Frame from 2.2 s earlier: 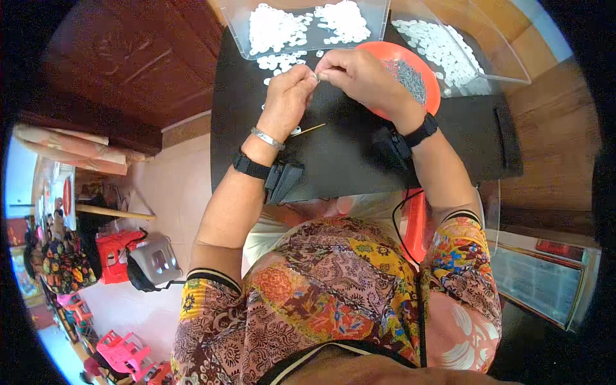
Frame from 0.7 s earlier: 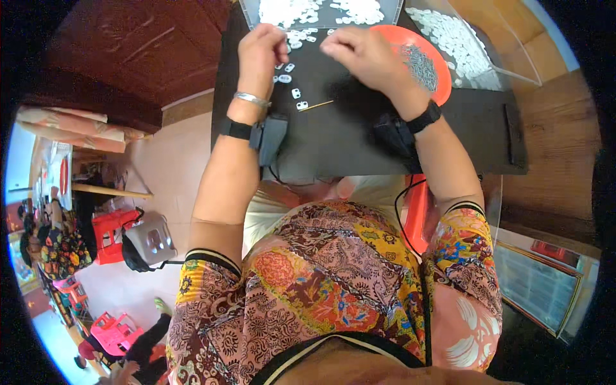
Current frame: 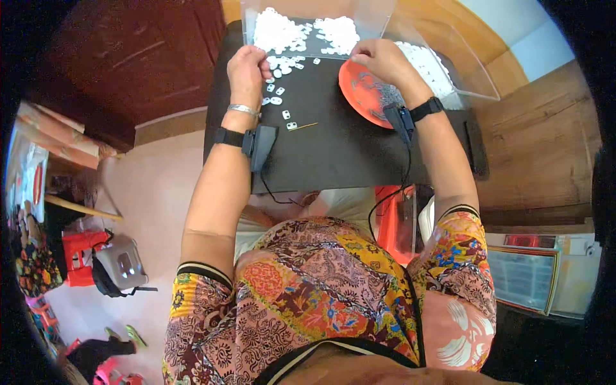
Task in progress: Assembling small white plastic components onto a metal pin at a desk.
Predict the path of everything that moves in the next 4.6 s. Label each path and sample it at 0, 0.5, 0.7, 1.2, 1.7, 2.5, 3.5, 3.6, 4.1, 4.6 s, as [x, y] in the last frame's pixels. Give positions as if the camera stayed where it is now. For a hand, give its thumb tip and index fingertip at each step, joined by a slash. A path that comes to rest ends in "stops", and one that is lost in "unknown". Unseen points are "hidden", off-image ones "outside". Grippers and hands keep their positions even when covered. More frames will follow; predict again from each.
small white plastic two-hole cover: hidden hidden hidden hidden hidden [317, 61] [313, 63] [313, 63] [306, 69] [308, 73]
left hand: [263, 52]/[266, 57] [256, 52]/[262, 57] [258, 51]/[264, 58] [257, 54]/[262, 58] [257, 51]/[264, 58] [303, 69]/[307, 76] unknown
right hand: [355, 58]/[356, 55] [303, 63]/[306, 60] [306, 69]/[308, 68] [298, 87]/[293, 81] [288, 88]/[289, 83] [324, 62]/[318, 57] [323, 66]/[317, 60] [323, 66]/[316, 61] [309, 77]/[308, 66] [311, 81]/[309, 67]

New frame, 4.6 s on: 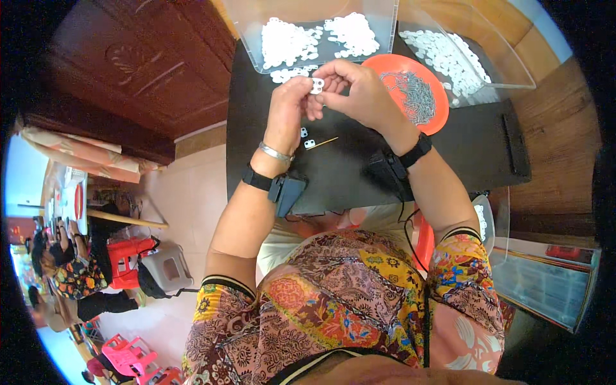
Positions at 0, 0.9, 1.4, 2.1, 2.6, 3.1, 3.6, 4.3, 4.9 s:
right hand: [321, 94]/[317, 79] [322, 94]/[317, 78] [322, 92]/[315, 75] [323, 94]/[314, 79] [321, 97]/[319, 83] [319, 95]/[316, 81] [317, 95]/[315, 85] [317, 94]/[313, 76] [309, 86]/[310, 76]

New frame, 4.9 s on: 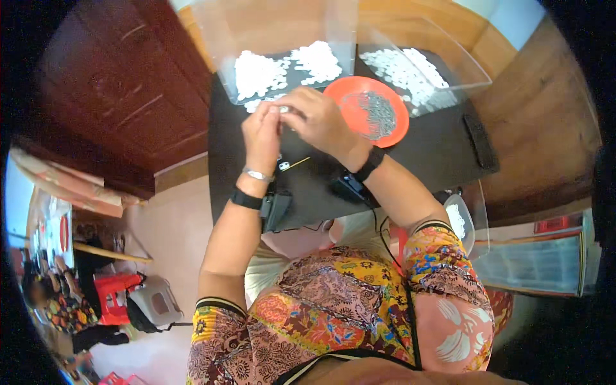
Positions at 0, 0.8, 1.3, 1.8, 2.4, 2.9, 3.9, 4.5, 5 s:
small white plastic two-hole piece: hidden [276, 128] [279, 128] [284, 108] [278, 102] [276, 110] [282, 108] [289, 111] [290, 111]
small metal pin: hidden hidden hidden hidden hidden [347, 99] [353, 83] [290, 98] [291, 106]
left hand: [274, 107]/[284, 113] [238, 96]/[249, 102] [238, 95]/[249, 100] [280, 103]/[284, 112] [276, 101]/[280, 108] [273, 107]/[275, 117] [284, 107]/[284, 114] [288, 112]/[289, 118] [290, 113]/[289, 118]
right hand: [280, 113]/[280, 104] [320, 77]/[316, 69] [282, 126]/[286, 118] [283, 101]/[288, 101] [316, 83]/[312, 75] [355, 101]/[354, 98] [356, 87]/[355, 84] [295, 100]/[295, 104] [294, 102]/[294, 107]

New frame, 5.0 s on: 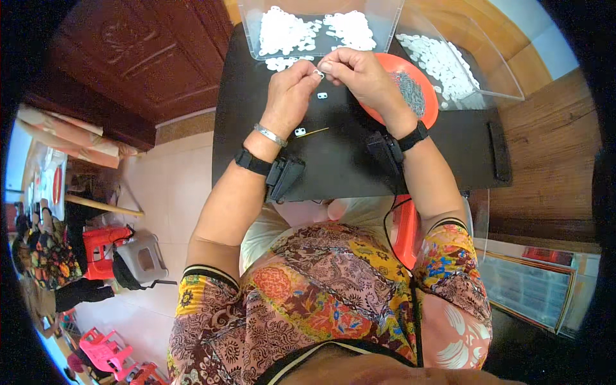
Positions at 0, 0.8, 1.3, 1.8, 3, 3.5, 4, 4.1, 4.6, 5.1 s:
small white plastic two-hole piece: [320, 74] [320, 79] hidden hidden hidden hidden [313, 71] [314, 73] [306, 69] [313, 74]
small white plastic two-hole cover: hidden hidden hidden hidden [299, 74] [303, 80] [323, 62] [323, 63] [324, 65] [314, 66]
small metal pin: [320, 69] [320, 77] hidden hidden hidden hidden [312, 70] stops
left hand: [317, 77]/[315, 82] [317, 81]/[315, 88] [284, 58]/[286, 66] [274, 52]/[280, 60] [262, 54]/[266, 59] [267, 56]/[272, 63] [309, 71]/[312, 77] [312, 72]/[314, 79] [304, 68]/[308, 76] [308, 70]/[312, 77]
right hand: [324, 66]/[322, 71] [323, 71]/[326, 77] [313, 81]/[310, 74] [305, 111]/[300, 108] [304, 75]/[300, 67] [309, 81]/[308, 77] [333, 63]/[324, 58] [334, 65]/[324, 59] [331, 66]/[319, 58] [328, 65]/[322, 64]

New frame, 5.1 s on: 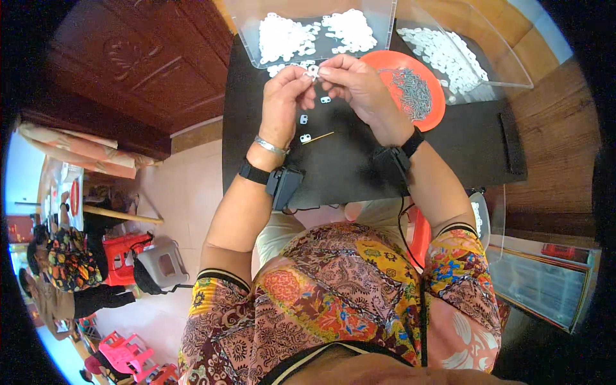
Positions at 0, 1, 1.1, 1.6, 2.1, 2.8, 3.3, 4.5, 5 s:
right hand: [326, 69]/[320, 68] [325, 70]/[318, 64] [323, 71]/[316, 65] [316, 80]/[310, 71] [315, 87]/[312, 68] [313, 86]/[310, 69] [314, 86]/[312, 68] [317, 92]/[309, 72] [318, 91]/[310, 73]

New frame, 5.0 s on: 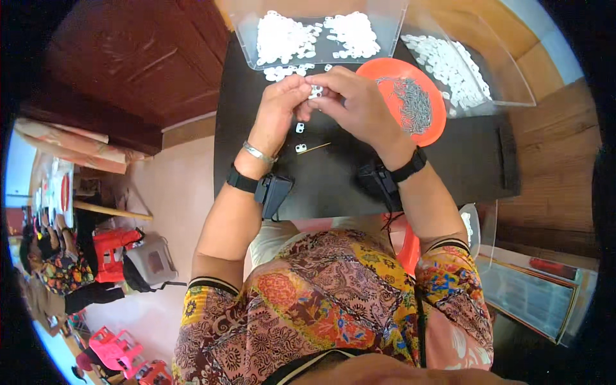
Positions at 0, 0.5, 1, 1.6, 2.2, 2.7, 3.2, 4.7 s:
small white plastic two-hole piece: [315, 95] [316, 93] [315, 94] [320, 93] [315, 78] hidden hidden hidden
small white plastic two-hole cover: [316, 90] [316, 90] [315, 91] [320, 91] [315, 76] hidden hidden hidden
small white plastic two-hole piece: [323, 106] [323, 106] [323, 106] [323, 106] [323, 106] [323, 106] [325, 101] [304, 75]
left hand: [307, 86]/[315, 96] [306, 85]/[315, 95] [305, 85]/[313, 98] [308, 87]/[315, 101] [299, 78]/[307, 92] [265, 67]/[275, 75] [280, 66]/[289, 77] [301, 75]/[303, 82]
right hand: [318, 99]/[311, 80] [316, 98]/[310, 79] [315, 100]/[310, 80] [318, 98]/[314, 85] [322, 84]/[317, 70] [433, 33]/[429, 23] [330, 98]/[328, 95] [381, 66]/[383, 63]

